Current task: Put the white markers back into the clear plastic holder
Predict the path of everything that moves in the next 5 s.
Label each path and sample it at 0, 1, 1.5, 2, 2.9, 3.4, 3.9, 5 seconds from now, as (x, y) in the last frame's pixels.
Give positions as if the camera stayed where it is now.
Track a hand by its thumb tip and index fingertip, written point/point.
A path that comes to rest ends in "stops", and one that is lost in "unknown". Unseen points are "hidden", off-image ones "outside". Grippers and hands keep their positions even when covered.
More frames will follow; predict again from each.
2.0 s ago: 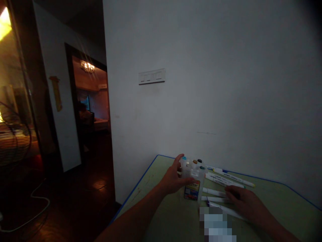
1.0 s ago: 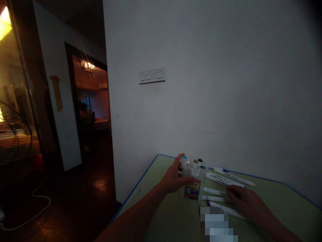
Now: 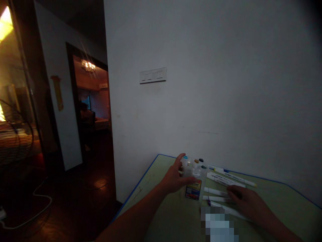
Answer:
left hand: (197, 183)/(185, 155) (196, 183)/(185, 155) (196, 183)/(185, 155) (196, 183)/(185, 155) (196, 183)/(185, 155) (197, 183)/(185, 155) (196, 183)/(185, 155) (197, 176)/(185, 153)
right hand: (228, 192)/(225, 193) (229, 192)/(225, 194) (228, 193)/(225, 194) (228, 192)/(226, 195) (228, 193)/(225, 195) (228, 192)/(225, 194) (228, 193)/(226, 195) (258, 191)/(251, 186)

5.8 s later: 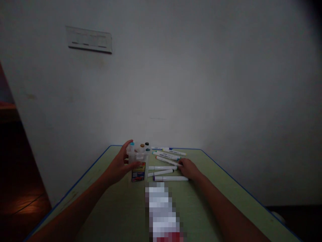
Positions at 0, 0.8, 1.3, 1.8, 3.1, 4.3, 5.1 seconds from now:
right hand: (181, 165)/(179, 165) (173, 168)/(170, 163) (178, 166)/(175, 164) (179, 167)/(175, 164) (179, 167)/(175, 166) stops

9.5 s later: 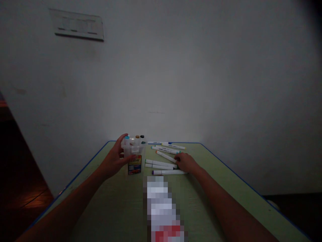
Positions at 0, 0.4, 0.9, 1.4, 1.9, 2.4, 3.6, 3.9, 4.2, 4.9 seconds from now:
white marker with green ends: (161, 163) (161, 163) (161, 163) (161, 163) (161, 163) (161, 163) (165, 129) (143, 137) (137, 136) (127, 135)
right hand: (177, 162)/(175, 162) (177, 162)/(175, 162) (177, 162)/(175, 161) (177, 162)/(175, 161) (177, 162)/(175, 162) (178, 162)/(175, 161) (162, 128)/(160, 129) (145, 141)/(148, 144) (137, 141)/(140, 144) (127, 143)/(126, 148)

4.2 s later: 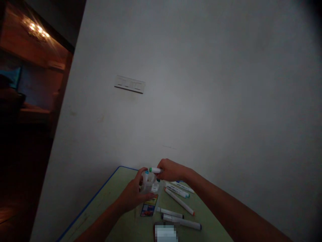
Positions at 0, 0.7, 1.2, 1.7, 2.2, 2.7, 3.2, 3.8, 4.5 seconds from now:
white marker with green ends: (157, 171) (150, 169) (148, 169) (151, 170) (162, 157) (169, 152) (165, 155) (166, 155) (152, 169)
right hand: (159, 177)/(159, 179) (151, 178)/(149, 182) (149, 178)/(147, 178) (148, 179)/(148, 176) (157, 163)/(157, 164) (167, 143)/(168, 148) (166, 150)/(168, 148) (168, 149)/(169, 149) (153, 179)/(153, 176)

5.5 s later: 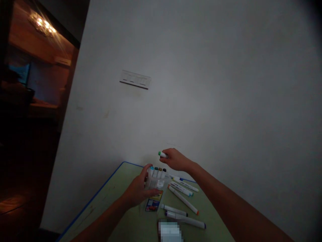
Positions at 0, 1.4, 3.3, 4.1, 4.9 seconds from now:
white marker with green ends: (163, 155) (153, 170) stops
white marker with orange ends: (184, 200) (184, 200) hidden (178, 192) (176, 155)
right hand: (161, 160)/(164, 163) (154, 175)/(150, 170) unknown

